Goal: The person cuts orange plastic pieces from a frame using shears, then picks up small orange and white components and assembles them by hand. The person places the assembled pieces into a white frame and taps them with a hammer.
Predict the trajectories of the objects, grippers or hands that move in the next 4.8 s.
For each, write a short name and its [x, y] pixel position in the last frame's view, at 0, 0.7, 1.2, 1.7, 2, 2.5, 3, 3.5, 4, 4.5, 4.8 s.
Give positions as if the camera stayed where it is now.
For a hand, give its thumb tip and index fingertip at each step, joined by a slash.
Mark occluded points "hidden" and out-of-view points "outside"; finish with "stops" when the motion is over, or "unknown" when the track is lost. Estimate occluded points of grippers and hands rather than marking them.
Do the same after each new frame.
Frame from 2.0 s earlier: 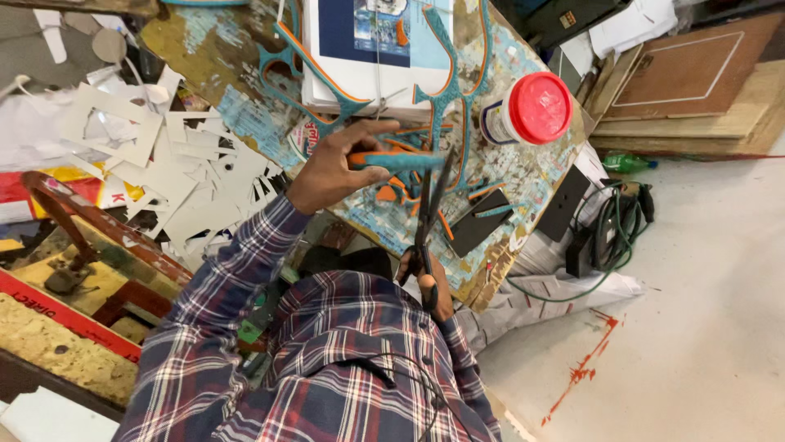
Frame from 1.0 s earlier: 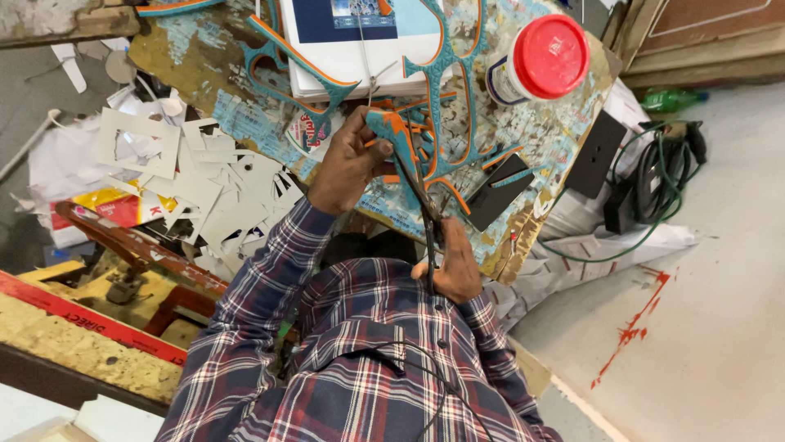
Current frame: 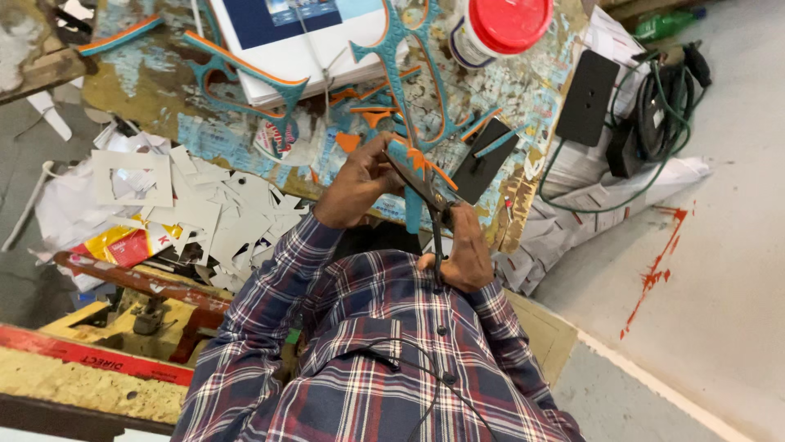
large black shears: [434, 211] [437, 206] [431, 196] [436, 178] [418, 187] [402, 203] [403, 205] [396, 205] [415, 184] [405, 197] [397, 198]
forked teal and orange foam piece: [413, 168] [410, 151] [388, 169] hidden hidden hidden hidden hidden hidden hidden hidden
teal and orange foam offcut: hidden hidden hidden hidden [124, 89] [362, 162] [369, 160] [363, 160] [348, 156] [375, 152] [370, 170]
left hand: [406, 174]/[409, 146] [409, 158]/[415, 151] [393, 174]/[402, 161] [82, 52]/[36, 13] [158, 91]/[139, 47] [374, 160]/[367, 175] [379, 148]/[376, 144] [373, 140]/[373, 145] [357, 154]/[359, 128] [375, 156]/[378, 158] [376, 170]/[373, 173]
right hand: [411, 263]/[457, 206] [426, 259]/[438, 233] [423, 240]/[440, 240] [428, 230]/[435, 241] [418, 245]/[424, 246] [409, 252]/[406, 228] [404, 240]/[416, 239] [399, 228]/[412, 238] [416, 225]/[421, 231] [416, 243]/[407, 229] [403, 247]/[409, 235]

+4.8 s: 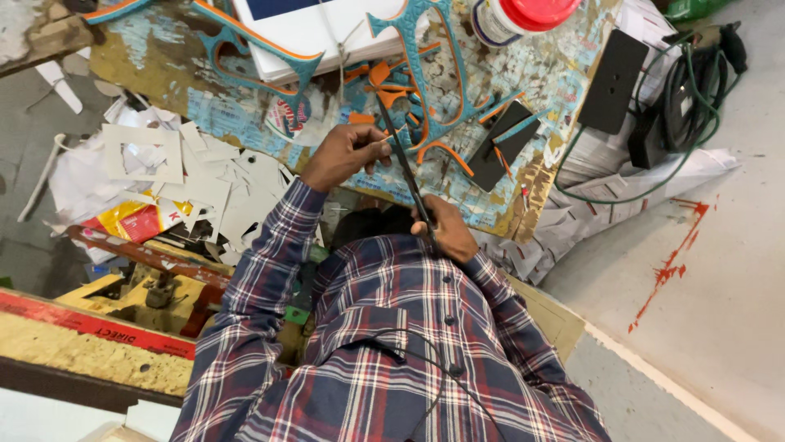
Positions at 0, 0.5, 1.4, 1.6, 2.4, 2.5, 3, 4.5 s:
large black shears: [408, 178] [403, 177] [407, 166] [402, 174] [421, 164] [420, 165] [413, 181] [410, 169]
teal and orange foam offcut: [383, 147] [368, 125] [372, 138] [373, 137] [378, 115] [379, 112] [380, 123] [398, 129]
left hand: [389, 147]/[386, 150] [382, 127]/[387, 135] [385, 140]/[375, 130] [371, 134]/[372, 127] [373, 129]/[371, 98] [376, 126]/[371, 101] [384, 128]/[381, 108] [392, 138]/[394, 124]
right hand: [412, 229]/[419, 217] [410, 211]/[422, 220] [412, 219]/[418, 213] [407, 220]/[420, 217] [423, 217]/[418, 208] [423, 221]/[417, 207] [406, 219]/[422, 216] [422, 223]/[414, 212]

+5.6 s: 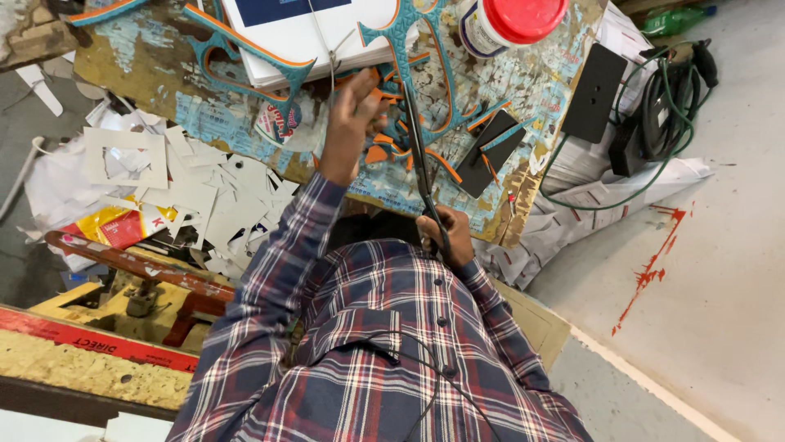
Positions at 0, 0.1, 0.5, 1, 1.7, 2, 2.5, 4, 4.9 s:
large black shears: [421, 174] [425, 173] [439, 184] [431, 166] [415, 179] [414, 154] [415, 167] [429, 167] [400, 183]
large branching teal and orange foam frame: [407, 27] [407, 27] [407, 19] [381, 73] [364, 48] [363, 85] [381, 55] [470, 91] [470, 91]
star-shaped teal and orange foam piece: hidden hidden hidden hidden hidden hidden hidden [369, 69] [376, 143]
left hand: [372, 95]/[367, 70] [397, 79]/[383, 61] [424, 64]/[416, 64] [405, 116]/[401, 104] [370, 106]/[365, 102] [383, 123]/[379, 115] [344, 115]/[342, 80] [349, 89]/[352, 83] [384, 139]/[386, 127]
right hand: [420, 219]/[425, 227] [423, 221]/[427, 227] [443, 244]/[432, 231] [444, 205]/[414, 201] [421, 235]/[412, 218] [437, 196]/[407, 190] [414, 222]/[416, 206] [429, 222]/[420, 209] [402, 224]/[410, 224]

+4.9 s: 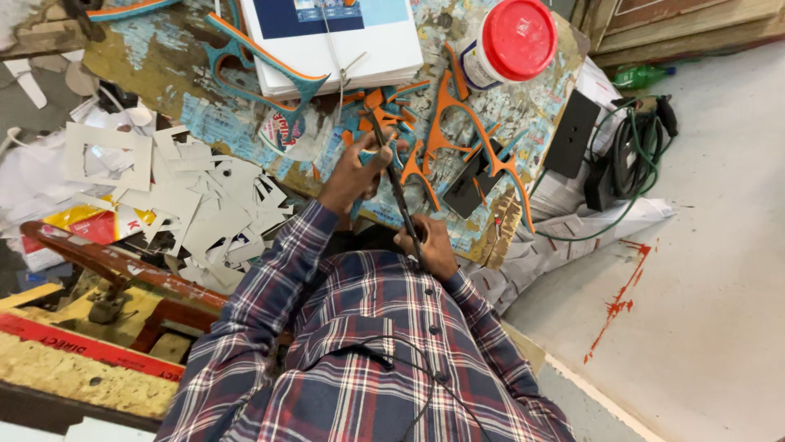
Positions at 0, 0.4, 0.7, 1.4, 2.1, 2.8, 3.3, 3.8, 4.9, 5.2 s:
large black shears: [399, 196] [400, 200] [406, 182] [409, 196] [396, 194] [405, 185] [401, 194] [390, 194] [386, 193] [400, 189]
star-shaped teal and orange foam piece: [380, 156] [375, 158] [365, 142] [408, 145] [377, 147] [386, 132] [378, 146] stops
left hand: [389, 152]/[390, 142] [381, 134]/[390, 139] [363, 138]/[371, 123] [403, 149]/[398, 142] [388, 140]/[393, 144] [381, 146]/[377, 133] [383, 156]/[375, 131] [380, 146]/[383, 147] [376, 149]/[381, 158] [367, 153]/[369, 135]

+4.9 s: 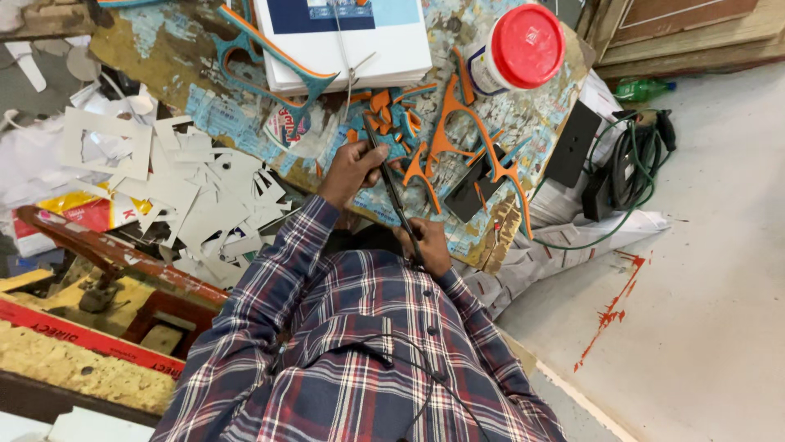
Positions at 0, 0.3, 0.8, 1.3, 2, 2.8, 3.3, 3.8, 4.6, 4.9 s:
large black shears: [392, 194] [406, 190] [402, 190] [409, 190] [443, 195] [543, 253] [538, 270] [509, 254] [526, 252] [531, 240]
large branching teal and orange foam frame: [475, 118] [475, 118] [475, 118] [475, 118] [475, 118] [501, 133] [374, 81] [200, 11] [236, 16] [236, 16]
thin teal and orange foam strip: [513, 151] [513, 151] [513, 151] [513, 151] [513, 151] [513, 151] [513, 151] [513, 151] [513, 151] [511, 184]
left hand: [385, 149]/[389, 158] [376, 153]/[378, 135] [372, 143]/[370, 137] [397, 160]/[389, 144] [383, 131]/[385, 112] [466, 164]/[475, 151] unknown
right hand: [397, 229]/[403, 240] [403, 228]/[410, 239] [409, 243]/[401, 233] [402, 239]/[403, 231] [415, 233]/[426, 241] [477, 280]/[466, 288] [480, 286]/[468, 291] [467, 274]/[459, 283] [469, 278]/[459, 285] [470, 289]/[455, 280]

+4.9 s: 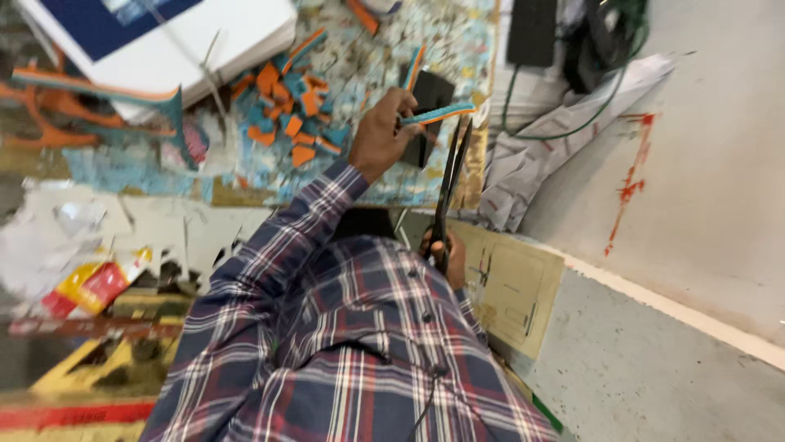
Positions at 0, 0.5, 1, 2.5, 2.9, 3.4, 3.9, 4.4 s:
large black shears: [446, 190] [356, 190] [373, 180] [465, 44] stops
red plastic tub lid: outside outside outside outside outside outside [312, 139] outside
thin teal and orange foam strip: [437, 115] [366, 147] [317, 39] hidden hidden hidden hidden hidden
left hand: [416, 128]/[408, 109] [340, 167]/[336, 158] [292, 62]/[285, 40] [403, 73]/[387, 14] [418, 6]/outside [422, 11]/outside [257, 140]/[293, 114] [176, 1]/outside
right hand: [439, 244]/[428, 236] [386, 222]/[388, 214] [411, 206]/[391, 206] [392, 163]/[411, 131] [413, 158]/[420, 131] [412, 157]/[431, 131] [412, 158]/[433, 136] [416, 159]/[436, 137]

